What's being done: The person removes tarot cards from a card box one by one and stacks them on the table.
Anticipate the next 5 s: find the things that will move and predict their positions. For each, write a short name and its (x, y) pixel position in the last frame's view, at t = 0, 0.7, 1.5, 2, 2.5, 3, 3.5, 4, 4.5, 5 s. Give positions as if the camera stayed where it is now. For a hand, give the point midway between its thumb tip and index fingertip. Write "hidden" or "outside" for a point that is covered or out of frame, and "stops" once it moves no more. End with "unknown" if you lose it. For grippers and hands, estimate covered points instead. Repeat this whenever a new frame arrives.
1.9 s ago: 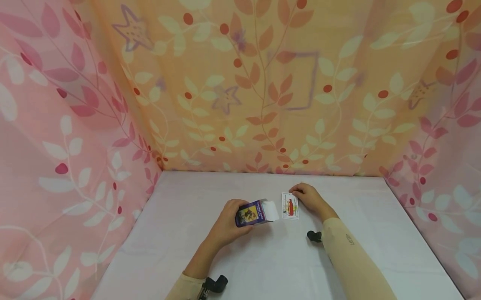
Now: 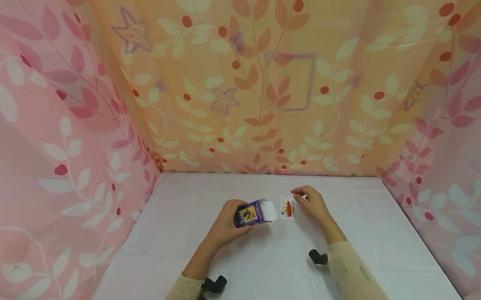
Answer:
right hand: (294, 195) (288, 202) (283, 209) (277, 213) (273, 216) stops

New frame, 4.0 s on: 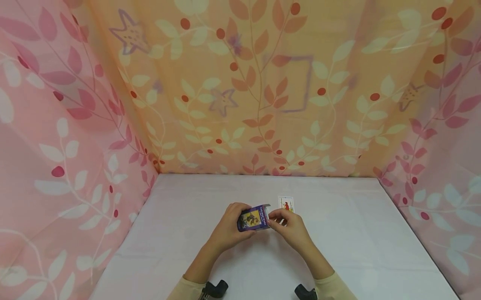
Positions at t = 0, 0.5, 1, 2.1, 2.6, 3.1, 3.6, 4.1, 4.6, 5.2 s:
tarot card with blue figure and red wings: hidden (267, 214) (268, 214) (269, 214) (270, 213) (271, 211) (273, 210) (274, 209) (277, 209) (279, 208)
right hand: (268, 221) (269, 220) (270, 220) (273, 216) (276, 214) (280, 211) (283, 209) (286, 207) (291, 204) (294, 203)

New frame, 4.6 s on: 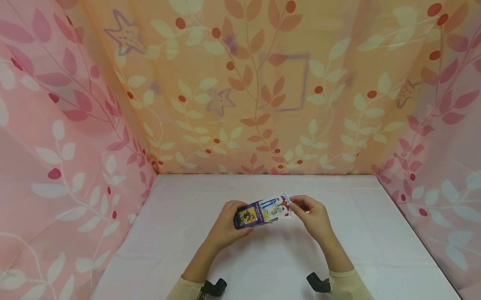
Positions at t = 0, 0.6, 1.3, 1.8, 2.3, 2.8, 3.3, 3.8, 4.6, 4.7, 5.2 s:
tarot card with blue figure and red wings: (275, 208) (278, 207) (282, 205) (289, 199) (291, 195) (289, 192) (289, 194) (289, 198) (286, 202) stops
right hand: (289, 203) (292, 202) (297, 199) (304, 193) (303, 185) (300, 182) (296, 181) (294, 183) (290, 187) (290, 187) (288, 190)

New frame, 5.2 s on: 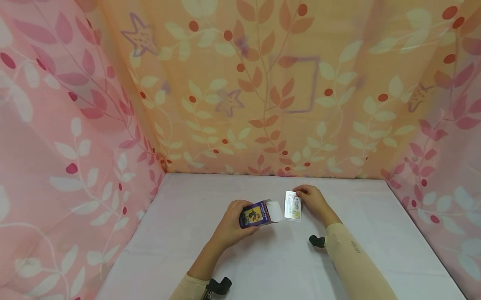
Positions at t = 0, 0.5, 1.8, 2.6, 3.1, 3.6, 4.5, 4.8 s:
right hand: (295, 192) (294, 193) (293, 195) (294, 194) (296, 193) (295, 193) (290, 205) (287, 211)

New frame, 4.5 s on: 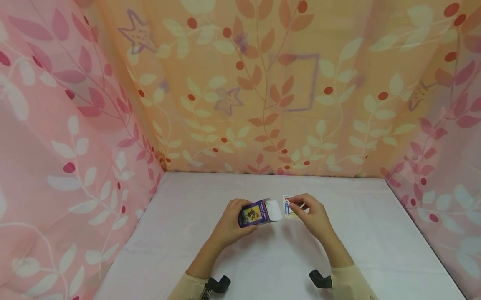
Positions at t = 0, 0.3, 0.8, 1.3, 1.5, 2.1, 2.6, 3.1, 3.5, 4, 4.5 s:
right hand: (290, 204) (287, 210) (281, 216) (279, 217) (278, 218) (275, 220) (274, 221) (275, 221) (279, 219) (280, 216) (283, 214)

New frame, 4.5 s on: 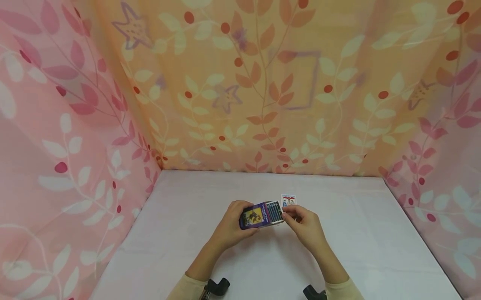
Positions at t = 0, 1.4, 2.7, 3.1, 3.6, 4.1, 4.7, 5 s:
dark tarot card with swords: (274, 212) (278, 208) (282, 206) (284, 202) (288, 196) stops
right hand: (282, 214) (290, 208) (300, 203) (301, 196) (304, 188) (304, 182) (300, 178) (299, 180)

